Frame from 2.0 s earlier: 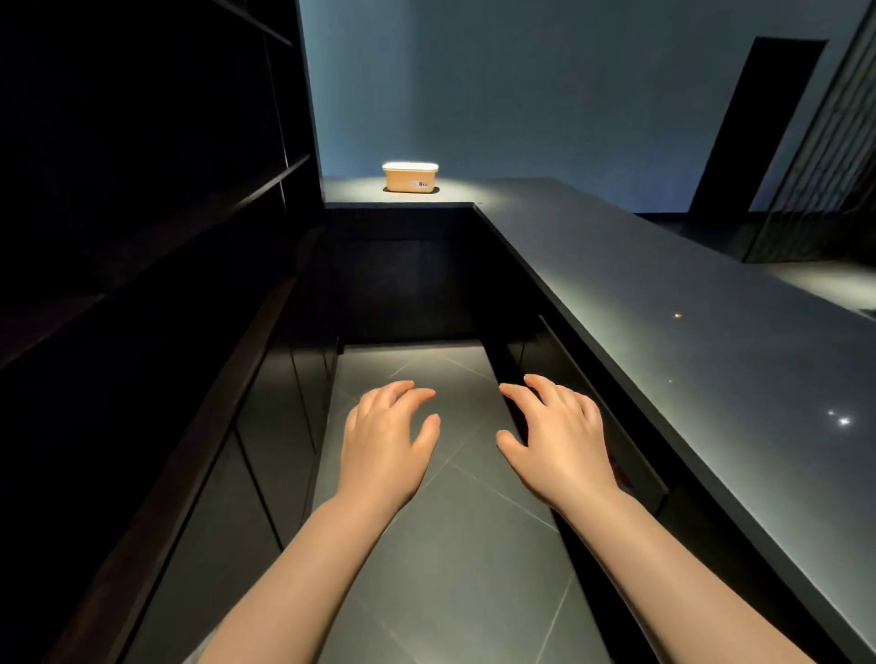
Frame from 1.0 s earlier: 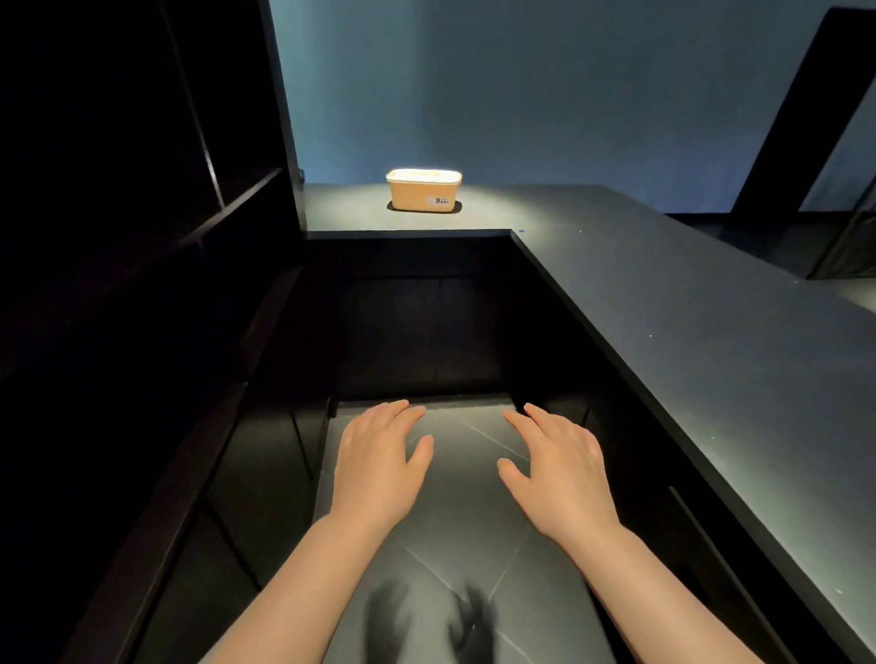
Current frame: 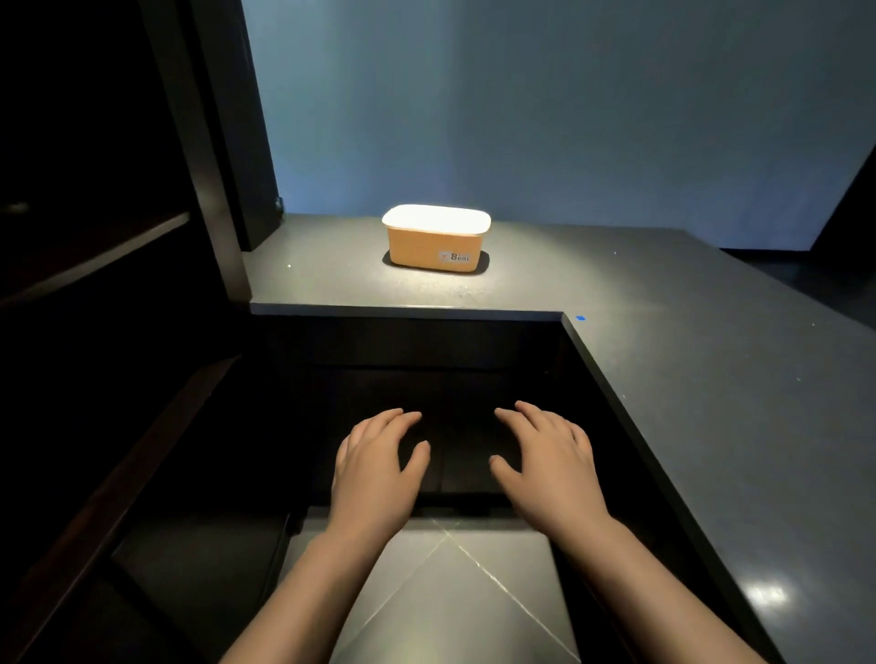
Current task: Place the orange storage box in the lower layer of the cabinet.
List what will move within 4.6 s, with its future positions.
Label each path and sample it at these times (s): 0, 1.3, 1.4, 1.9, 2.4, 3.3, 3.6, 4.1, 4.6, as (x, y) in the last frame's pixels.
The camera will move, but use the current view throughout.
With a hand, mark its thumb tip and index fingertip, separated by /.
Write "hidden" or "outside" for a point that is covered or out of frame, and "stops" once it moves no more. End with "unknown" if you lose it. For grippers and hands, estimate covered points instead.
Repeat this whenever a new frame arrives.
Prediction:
orange storage box with cream lid: (435, 237) (435, 237) (435, 237) (436, 235) (437, 239) (588, 330) (693, 562) outside hidden
left hand: (423, 438)/(419, 407) (417, 231)/(414, 221) (413, 219)/(412, 210) (402, 216)/(398, 209) (399, 217)/(396, 211) (581, 271)/(591, 265) (723, 436)/(748, 425) outside unknown
right hand: (491, 452)/(495, 400) (471, 238)/(474, 224) (471, 230)/(477, 217) (471, 224)/(482, 220) (482, 224)/(489, 223) (624, 337)/(659, 352) outside unknown

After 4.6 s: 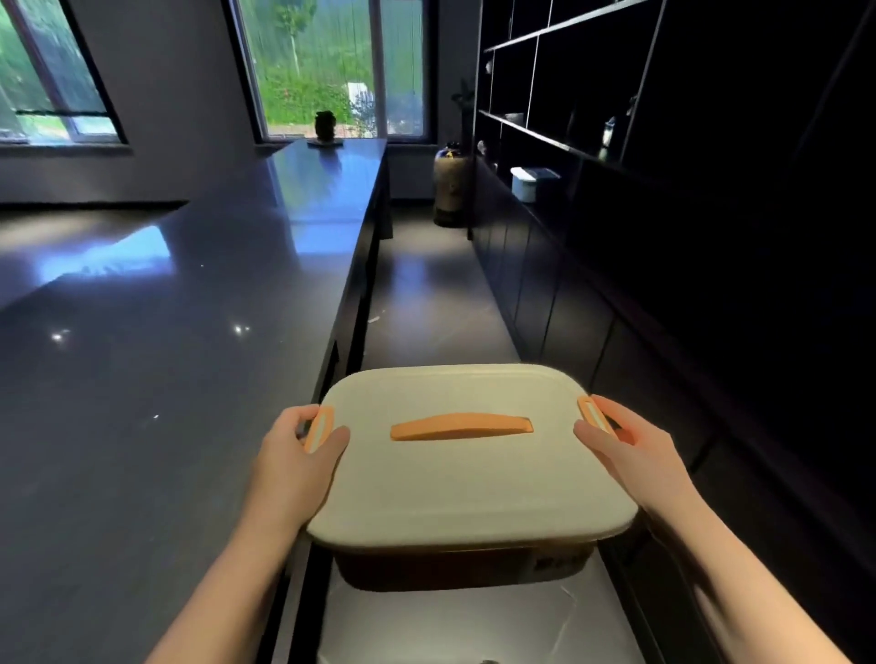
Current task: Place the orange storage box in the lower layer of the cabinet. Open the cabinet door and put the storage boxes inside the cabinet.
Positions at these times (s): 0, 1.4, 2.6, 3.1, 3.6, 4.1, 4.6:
orange storage box with cream lid: (465, 468) (475, 240) (515, 213) (543, 227) (553, 216) (564, 218) (569, 215)
left hand: (343, 423)/(325, 406) (434, 212)/(427, 208) (492, 179)/(490, 176) (526, 188)/(527, 186) (535, 186)/(541, 184) stops
right hand: (576, 421)/(585, 393) (517, 218)/(526, 213) (538, 195)/(551, 195) (561, 207)/(574, 211) (556, 195)/(565, 197) (551, 194)/(556, 200) (549, 190)/(553, 201)

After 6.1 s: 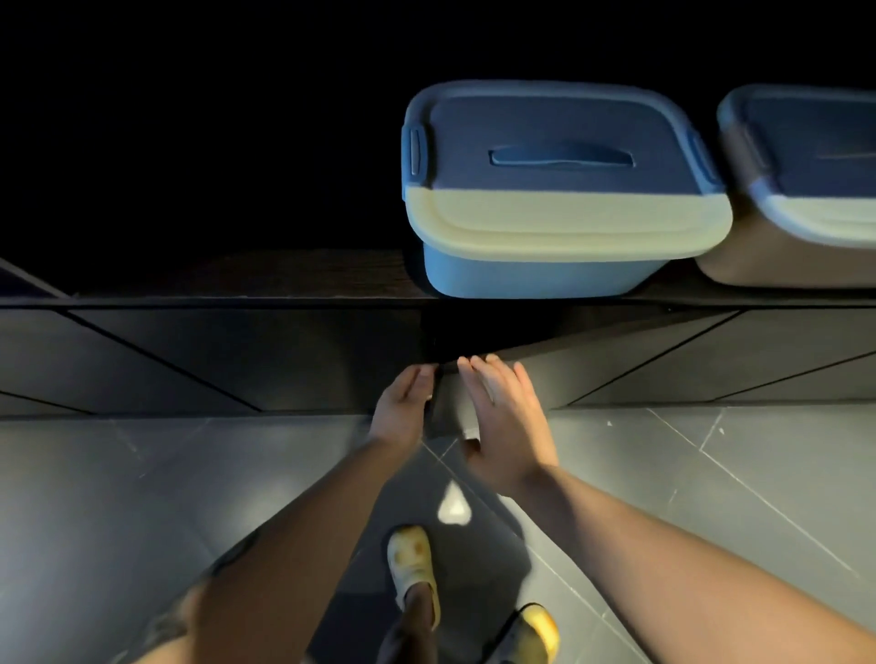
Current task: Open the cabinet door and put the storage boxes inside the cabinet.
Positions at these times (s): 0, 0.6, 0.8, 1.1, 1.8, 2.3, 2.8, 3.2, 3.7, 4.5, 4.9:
dark cabinet door: (568, 367) (613, 411) (634, 423) (661, 441) (669, 425) stops
dark cabinet door with wooden edge strip: (281, 359) (281, 359) (281, 359) (281, 359) (281, 359) (281, 359) (306, 359) (272, 391) (195, 439) (114, 434) (114, 434)
left hand: (430, 369)/(446, 370) (571, 568)/(591, 549) (678, 652)/(681, 622) outside/(828, 627) (598, 528)/(601, 479) (434, 434)/(427, 385) (418, 422)/(400, 386) (370, 476)/(326, 445) outside outside (322, 407)/(334, 365)
right hand: (463, 440)/(466, 360) (622, 549)/(637, 508) (681, 604)/(697, 561) (850, 647)/(829, 608) (767, 553)/(783, 508) (473, 393)/(472, 353) (440, 337)/(440, 318) (400, 432)/(415, 446) outside (69, 632)/(60, 588) (399, 406)/(398, 350)

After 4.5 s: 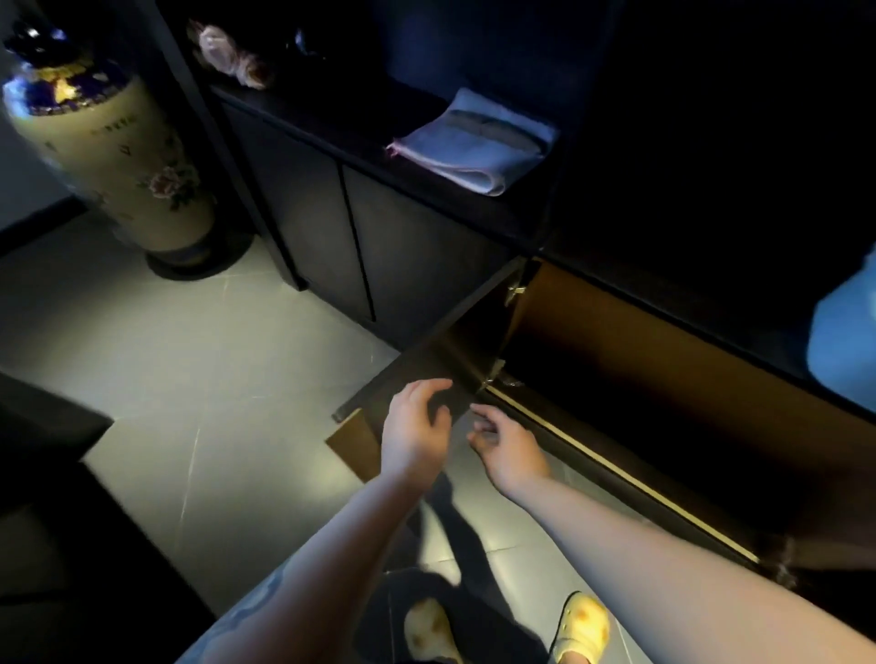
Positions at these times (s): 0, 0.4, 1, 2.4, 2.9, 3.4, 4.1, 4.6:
blue storage box with cream lid: (845, 335) (845, 335) (795, 347) (608, 479) (558, 518) (570, 424) (569, 407) (569, 401)
left hand: (442, 408)/(449, 380) (765, 398)/(788, 376) outside (611, 413)/(585, 362) (535, 449)/(541, 425) (536, 402)/(530, 380) (553, 416)/(556, 397) (557, 406)/(553, 400)
right hand: (469, 434)/(467, 407) (808, 434)/(823, 396) outside (798, 515)/(853, 508) (648, 498)/(671, 490) (619, 439)/(635, 436) (575, 435)/(581, 415) (595, 433)/(591, 409)

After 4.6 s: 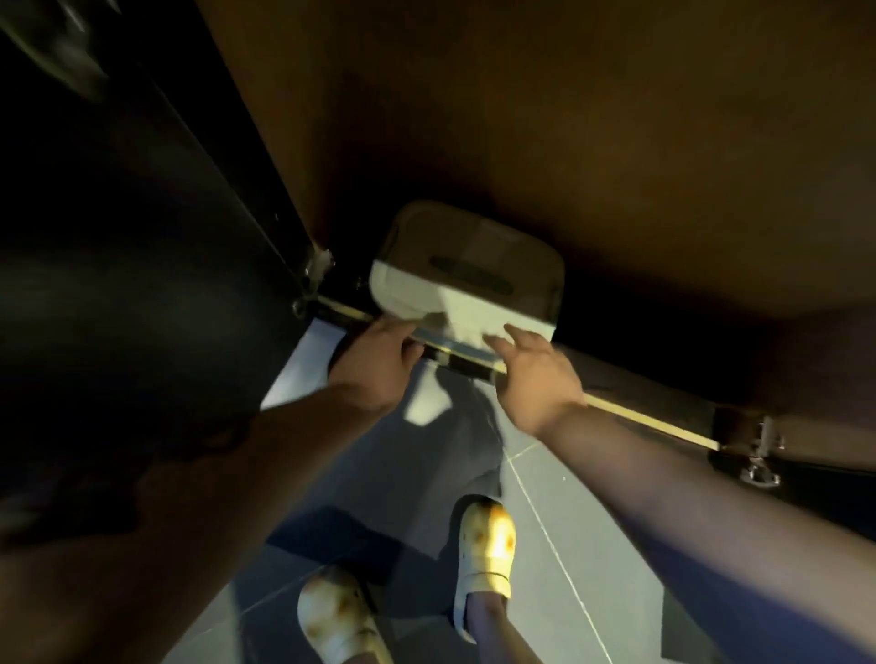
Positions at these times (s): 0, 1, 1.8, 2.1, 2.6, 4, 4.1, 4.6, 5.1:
orange storage box with cream lid: outside outside outside outside outside (720, 553) (695, 523) (660, 410) (661, 377)

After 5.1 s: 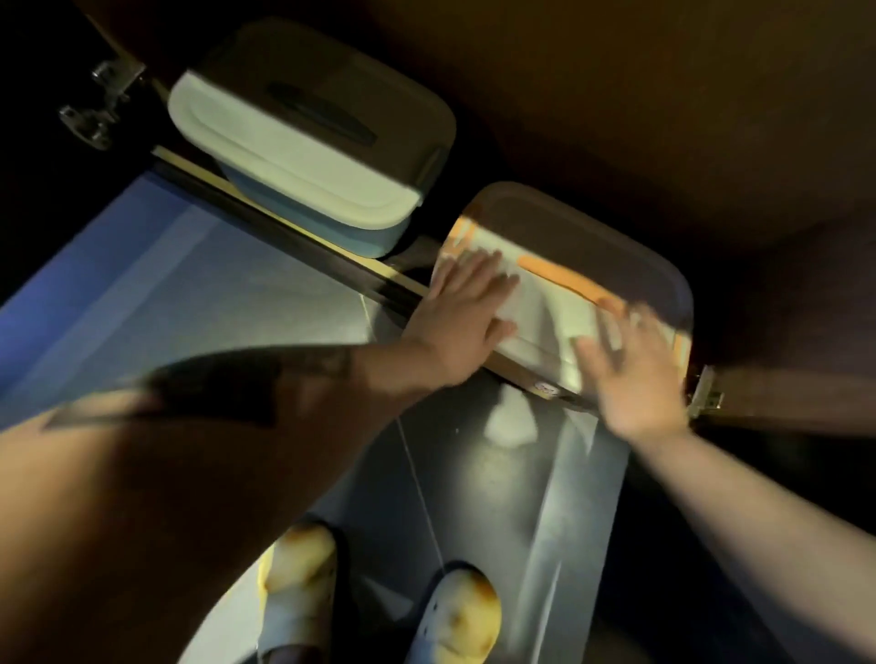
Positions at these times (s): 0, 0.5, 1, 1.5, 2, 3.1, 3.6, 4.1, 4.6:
orange storage box with cream lid: (564, 290) (578, 260) (588, 259) stops
dark cabinet door: (725, 568) (725, 568) (725, 568) (725, 568) (725, 568) (725, 568) (725, 568) (810, 607) (723, 456)
right hand: (585, 340)/(612, 305) (556, 345)/(575, 305) (545, 468)/(512, 182) unknown

